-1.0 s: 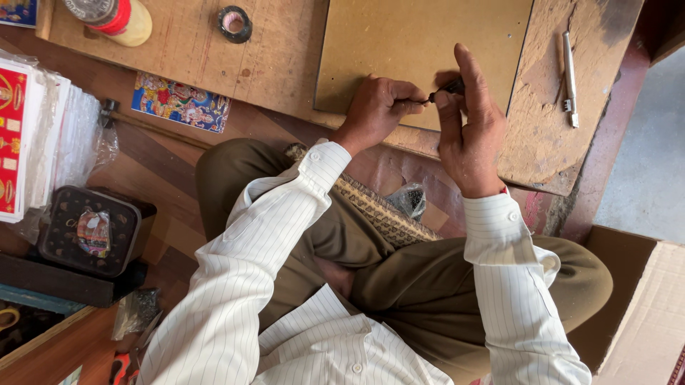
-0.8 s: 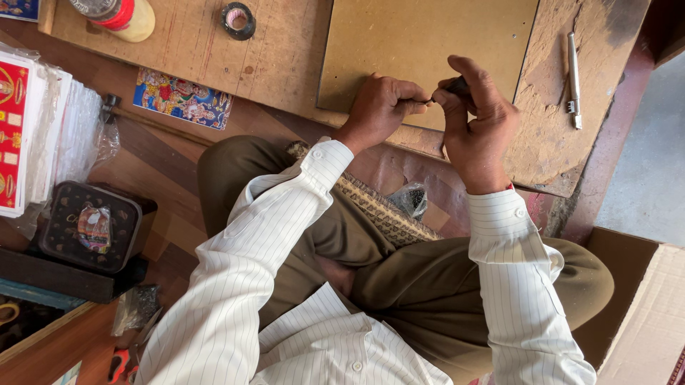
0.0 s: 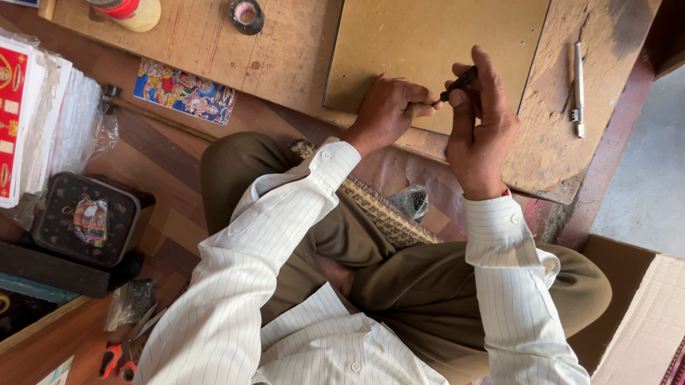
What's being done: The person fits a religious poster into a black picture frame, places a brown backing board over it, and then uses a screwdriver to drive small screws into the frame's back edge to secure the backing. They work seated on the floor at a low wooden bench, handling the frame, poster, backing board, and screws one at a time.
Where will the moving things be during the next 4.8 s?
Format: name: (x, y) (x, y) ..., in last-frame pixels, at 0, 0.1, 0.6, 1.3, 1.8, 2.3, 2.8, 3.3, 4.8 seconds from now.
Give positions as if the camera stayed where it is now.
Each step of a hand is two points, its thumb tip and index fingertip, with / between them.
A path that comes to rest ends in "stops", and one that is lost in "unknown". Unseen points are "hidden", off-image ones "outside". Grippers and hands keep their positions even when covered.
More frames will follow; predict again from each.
black-handled screwdriver: (455, 87) (454, 89) (454, 89) (451, 95) (452, 98) (455, 103) (448, 97) (456, 96) (459, 96)
right hand: (460, 94)/(479, 60) (454, 87)/(472, 56) (458, 91)/(472, 62) (452, 96)/(463, 73) (451, 95)/(463, 79) (446, 94)/(458, 84) (454, 84)/(451, 59) (449, 87)/(468, 80) (453, 92)/(471, 82)

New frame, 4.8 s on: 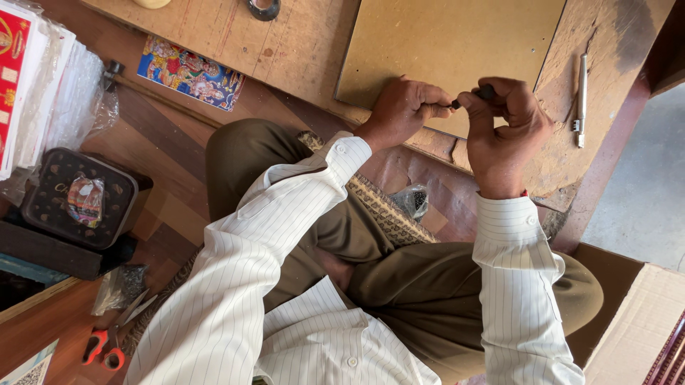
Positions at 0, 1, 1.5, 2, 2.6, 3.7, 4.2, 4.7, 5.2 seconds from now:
black-handled screwdriver: (471, 97) (463, 91) (462, 92) (467, 98) (467, 97) (469, 97) (471, 95) (543, 99) (480, 175)
picture frame with brown backing board: (449, 50) (449, 50) (449, 50) (449, 50) (449, 50) (449, 50) (449, 50) (449, 50) (459, 33)
left hand: (450, 111)/(451, 106) (449, 112)/(446, 105) (451, 114)/(446, 107) (449, 115)/(447, 109) (448, 114)/(447, 103) (446, 106)/(450, 101) (450, 111)/(450, 103) (454, 92)/(452, 79) (373, 52)/(365, 46)
right hand: (465, 93)/(484, 84) (467, 90)/(475, 65) (465, 92)/(472, 69) (459, 92)/(481, 90) (465, 94)/(475, 87) (459, 90)/(482, 92) (462, 87)/(478, 79) (558, 92)/(563, 81) (485, 149)/(486, 150)

